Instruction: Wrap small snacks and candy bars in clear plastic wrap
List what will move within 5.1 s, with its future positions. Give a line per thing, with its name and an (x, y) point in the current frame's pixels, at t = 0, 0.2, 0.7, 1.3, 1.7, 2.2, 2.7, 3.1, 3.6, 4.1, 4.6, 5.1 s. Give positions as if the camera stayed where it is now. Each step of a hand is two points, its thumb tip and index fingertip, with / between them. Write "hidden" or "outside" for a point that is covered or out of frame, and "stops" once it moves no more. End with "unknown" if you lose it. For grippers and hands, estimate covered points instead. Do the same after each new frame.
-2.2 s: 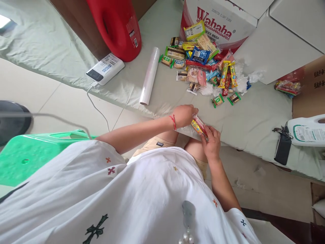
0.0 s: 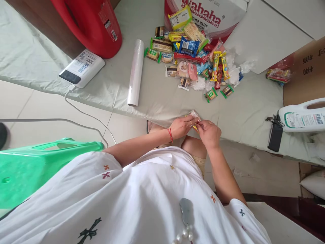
plastic-wrapped bundle of red and yellow snacks: (196, 123) (196, 121) (197, 120) (202, 118) (197, 120) (200, 123) (209, 126) (203, 128) (246, 129) (296, 72) (281, 73) (281, 73)
small scrap of clear plastic: hidden hidden hidden hidden hidden hidden hidden hidden (171, 109) (175, 111) (187, 115) (202, 132)
left hand: (193, 125)/(199, 120) (190, 129)/(198, 119) (191, 131)/(198, 124) (180, 114)/(182, 112) (197, 114)/(196, 105) (201, 118)/(196, 120) (203, 119)/(202, 115) (201, 114)/(195, 118) (175, 104)/(175, 104) (178, 109)/(177, 111) (184, 96)/(189, 103) (202, 141)/(208, 125)
right hand: (198, 124)/(198, 123) (198, 120)/(200, 119) (209, 125)/(206, 115) (201, 127)/(202, 113) (203, 123)/(199, 117) (201, 128)/(200, 124) (204, 133)/(206, 128) (200, 134)/(203, 127) (252, 133)/(247, 136) (307, 77)/(289, 82) (225, 117)/(218, 119) (205, 121)/(200, 124)

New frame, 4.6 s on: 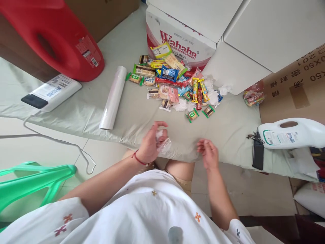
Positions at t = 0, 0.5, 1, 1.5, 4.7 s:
small scrap of clear plastic: (163, 141) (182, 156) hidden hidden hidden
left hand: (159, 122)/(167, 127) (182, 167)/(188, 147) (145, 126)/(147, 120) (148, 129)/(151, 129) (141, 128)/(147, 127)
right hand: (205, 140)/(201, 140) (185, 144)/(181, 147) (220, 144)/(207, 153) (214, 135)/(211, 141) (224, 95)/(226, 95)

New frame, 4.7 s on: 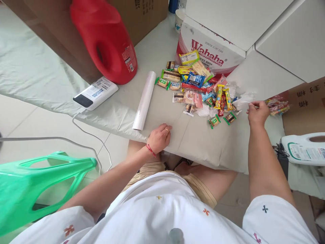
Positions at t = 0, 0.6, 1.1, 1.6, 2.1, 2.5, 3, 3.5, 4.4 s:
clear plastic wrap sheet: (245, 102) (205, 141) (201, 143) (211, 143) (205, 152) (195, 142) (208, 154) (216, 140) (213, 139)
folded piece of plastic wrap: (245, 102) (204, 140) (199, 141) (210, 141) (210, 151) (212, 137) (199, 133) stops
folded piece of plastic wrap: (245, 102) (205, 141) (200, 141) (210, 142) (202, 152) (179, 151) (185, 156) (199, 151) (241, 97)
left hand: (167, 131)/(172, 130) (212, 143)/(209, 134) (199, 145)/(201, 133) (208, 147)/(201, 145) (207, 153)/(201, 151) (188, 145)/(183, 140) (193, 145)/(195, 147) (201, 159)/(199, 142) (176, 152)/(174, 150)
right hand: (249, 103)/(252, 104) (214, 140)/(215, 140) (208, 141)/(208, 142) (216, 143)/(217, 145) (214, 151)/(211, 151) (217, 141)/(217, 137) (206, 158)/(205, 162) (203, 158)/(204, 146) (215, 140)/(218, 137)

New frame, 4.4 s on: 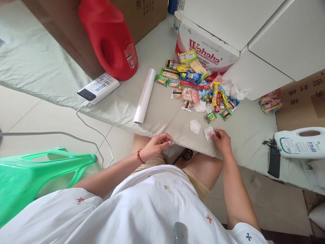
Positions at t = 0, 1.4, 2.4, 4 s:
clear plastic wrap sheet: (209, 133) (201, 147) (198, 153) (204, 153)
left hand: (174, 144)/(172, 142) (197, 145)/(190, 145) (198, 143)/(192, 145) (195, 142)/(189, 138)
right hand: (211, 134)/(214, 132) (211, 145)/(210, 145) (198, 147)/(197, 149) (218, 146)/(216, 149)

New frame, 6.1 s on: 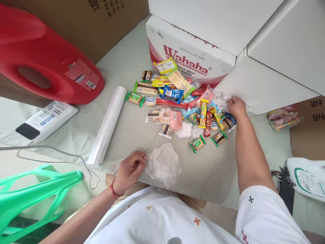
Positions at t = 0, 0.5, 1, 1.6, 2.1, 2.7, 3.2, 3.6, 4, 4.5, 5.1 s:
clear plastic wrap sheet: (164, 165) (163, 164) (168, 160) (195, 165) (196, 161) (208, 161) (203, 171) (200, 180) (195, 166) (195, 176) (198, 171)
left hand: (144, 162)/(142, 167) (145, 164)/(144, 167) (149, 163)/(147, 165) (164, 162)/(160, 160) (192, 192)/(188, 183) (217, 180)/(207, 177) (192, 173)/(186, 174) (170, 185)/(157, 179) (170, 165)/(159, 165) (172, 167)/(165, 165) (185, 176)/(192, 183)
right hand: (232, 99)/(231, 98) (231, 104)/(237, 104) (241, 129)/(233, 132) (221, 158)/(220, 159) (221, 162)/(220, 161) (237, 177)/(221, 165) (226, 178)/(226, 176) (243, 187)/(243, 185) (230, 153)/(229, 155) (206, 174)/(210, 173) (212, 176)/(215, 174)

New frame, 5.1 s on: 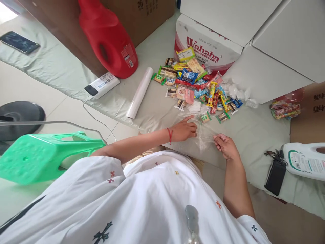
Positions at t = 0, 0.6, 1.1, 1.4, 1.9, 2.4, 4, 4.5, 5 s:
clear plastic wrap sheet: (202, 136) (198, 137) (200, 140) (188, 134) (191, 133) stops
beige cracker packet with lime-green ends: (197, 67) (197, 67) (197, 67) (197, 67) (196, 66) (208, 65) (188, 132) stops
long brown-striped biscuit packet with green ends: (168, 72) (168, 72) (168, 72) (168, 72) (168, 72) (168, 72) (168, 72) (165, 72) (191, 121)
left hand: (193, 134)/(197, 140) (179, 131)/(180, 132) (179, 144)/(184, 126) (178, 145)/(182, 124) (176, 144)/(181, 123) (176, 143)/(179, 121) (167, 142)/(172, 126) (167, 141)/(172, 127) (166, 134)/(170, 125)
right hand: (213, 135)/(216, 140) (219, 144)/(222, 144) (230, 147)/(232, 147) (200, 135)/(198, 127) (208, 75)/(209, 75) (206, 72)/(206, 73) (194, 66)/(191, 66) (165, 73)/(168, 70) (192, 127)/(190, 117)

